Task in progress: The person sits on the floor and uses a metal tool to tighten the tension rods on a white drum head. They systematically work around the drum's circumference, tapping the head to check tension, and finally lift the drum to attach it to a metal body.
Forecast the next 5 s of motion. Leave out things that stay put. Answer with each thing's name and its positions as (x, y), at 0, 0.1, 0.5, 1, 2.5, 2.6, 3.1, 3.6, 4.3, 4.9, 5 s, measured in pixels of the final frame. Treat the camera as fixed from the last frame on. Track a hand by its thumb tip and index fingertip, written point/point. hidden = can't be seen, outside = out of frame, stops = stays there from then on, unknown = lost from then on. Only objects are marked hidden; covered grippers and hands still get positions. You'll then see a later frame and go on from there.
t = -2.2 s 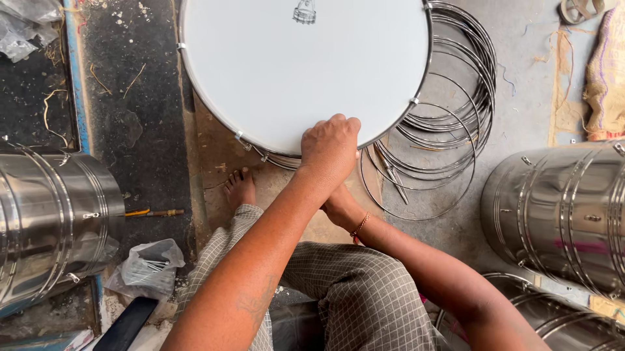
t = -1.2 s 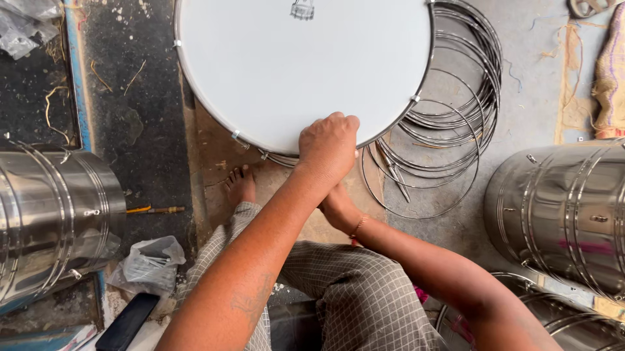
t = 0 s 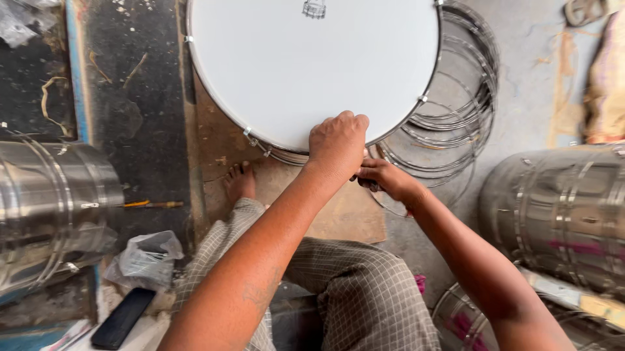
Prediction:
steel drum with white head: (314, 41) (313, 43) (320, 37) (331, 64) (305, 64) (305, 61) (305, 63) (308, 64) (304, 64) stops
small metal wrench: (365, 179) (365, 174) (413, 147) (465, 77) (364, 179) (367, 168) (333, 216) (375, 168) (338, 209) (367, 173) (368, 168)
left hand: (361, 146)/(357, 135) (364, 143)/(358, 133) (213, 63)/(192, 54) (308, 180)/(300, 178) (367, 165)/(353, 152) stops
right hand: (357, 176)/(349, 182) (358, 174)/(356, 180) (405, 144)/(409, 156) (449, 80)/(452, 89) (357, 184)/(349, 178) (361, 171)/(361, 173) (331, 209)/(329, 204) (367, 178)/(362, 174) (330, 198)/(328, 194) (358, 184)/(355, 183) (360, 175)/(361, 179)

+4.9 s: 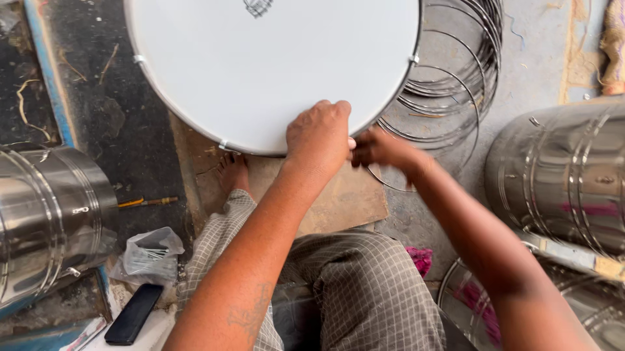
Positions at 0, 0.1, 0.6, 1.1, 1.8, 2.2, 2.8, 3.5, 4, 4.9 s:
steel drum with white head: (272, 37) (274, 38) (272, 36) (274, 31) (274, 32) (275, 30) (276, 31) (274, 32) (275, 27) (274, 18)
small metal wrench: (359, 146) (361, 142) (318, 193) (358, 143) (351, 160) (350, 164) (360, 141) (321, 187) (358, 152) (356, 161)
left hand: (352, 142)/(337, 127) (353, 142)/(338, 124) (350, 140)/(336, 125) (353, 142)/(338, 124) (349, 141)/(335, 124) (350, 141)/(336, 123) (351, 138)/(337, 121) (349, 136)/(336, 121) (352, 137)/(339, 121) (341, 116)/(333, 114)
right hand: (350, 158)/(348, 158) (352, 149)/(354, 153) (313, 176)/(309, 173) (352, 145)/(358, 149) (340, 161)/(334, 163) (355, 169)/(350, 170) (349, 153)/(348, 156) (312, 171)/(306, 162) (356, 156)/(354, 161) (362, 169)/(368, 173)

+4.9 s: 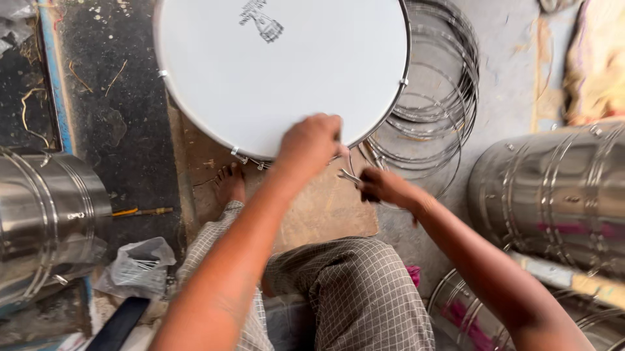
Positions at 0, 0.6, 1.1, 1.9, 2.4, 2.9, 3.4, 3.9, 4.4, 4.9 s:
steel drum with white head: (282, 49) (304, 48) (277, 50) (284, 54) (280, 54) stops
small metal wrench: (353, 178) (417, 102) (395, 166) (351, 176) (341, 195) (358, 159) (331, 197) (324, 195) (358, 151) (321, 202)
left hand: (339, 135)/(332, 133) (224, 104)/(199, 88) (335, 148)/(321, 147) (351, 153)/(339, 135) (351, 152)/(339, 135) (349, 156)/(338, 138) stops
right hand: (358, 186)/(363, 190) (404, 104)/(400, 115) (398, 157)/(389, 162) (349, 182)/(343, 179) (341, 202)/(338, 200) (349, 167)/(347, 168) (328, 196)/(326, 196) (322, 192)/(314, 191) (349, 161)/(352, 166) (321, 192)/(318, 190)

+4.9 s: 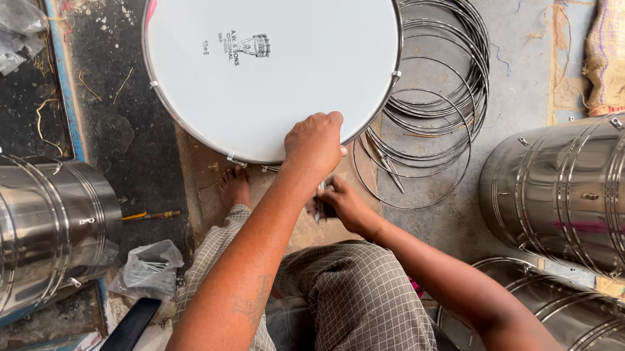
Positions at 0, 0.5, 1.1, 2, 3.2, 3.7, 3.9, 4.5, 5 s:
small metal wrench: (320, 199) (316, 197) (346, 182) (349, 179) hidden hidden (364, 166) (328, 195) (361, 170)
left hand: (344, 151)/(330, 135) (343, 150)/(330, 137) (341, 150)/(331, 134) (342, 148)/(334, 133) (344, 145)/(335, 131) (346, 148)/(336, 133) (348, 148)/(337, 133) (351, 144)/(339, 130) (355, 141)/(345, 126)
right hand: (320, 189)/(317, 187) (309, 179)/(305, 174) (352, 187)/(349, 189) (350, 184)/(345, 190) (314, 182)/(305, 182) (317, 179)/(308, 179) (369, 169)/(363, 170) (326, 177)/(318, 180) (357, 172)/(355, 175)

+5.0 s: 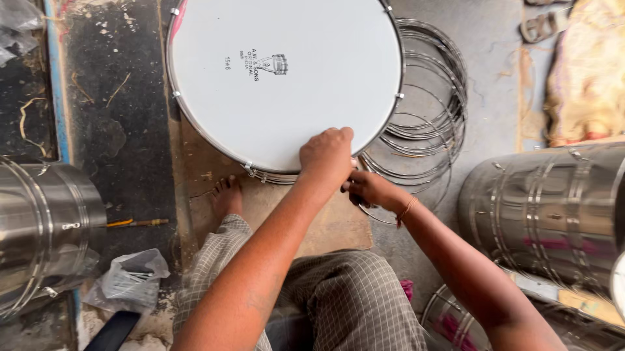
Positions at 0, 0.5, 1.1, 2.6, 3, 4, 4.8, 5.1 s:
steel drum with white head: (285, 66) (296, 75) (295, 62) (279, 71) (285, 71) (279, 67) (286, 66) (276, 67)
small metal wrench: (354, 189) (387, 203) (385, 136) (339, 186) (359, 168) (357, 170) (359, 154) (353, 189)
left hand: (352, 160)/(344, 146) (278, 180)/(244, 111) (232, 90)/(188, 64) (357, 160)/(340, 145) stops
right hand: (351, 190)/(348, 193) (386, 206)/(394, 214) (371, 138)/(377, 144) (339, 191)/(334, 195) (358, 168)/(359, 171) (359, 172)/(359, 177) (352, 159)/(350, 159) (353, 194)/(349, 199)

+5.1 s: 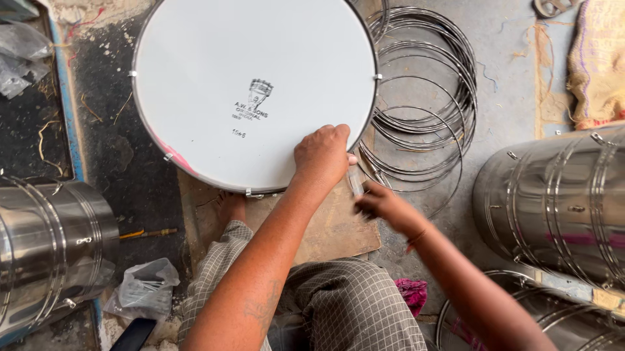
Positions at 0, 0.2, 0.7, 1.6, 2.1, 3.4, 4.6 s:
small metal wrench: (358, 190) (326, 207) (362, 151) (362, 148) (336, 199) (343, 193) (363, 169)
right hand: (359, 195)/(356, 200) (320, 195)/(317, 191) (352, 159)/(358, 155) (357, 155)/(363, 155) (330, 200)/(326, 197) (340, 193)/(335, 196) (359, 171)/(360, 175)

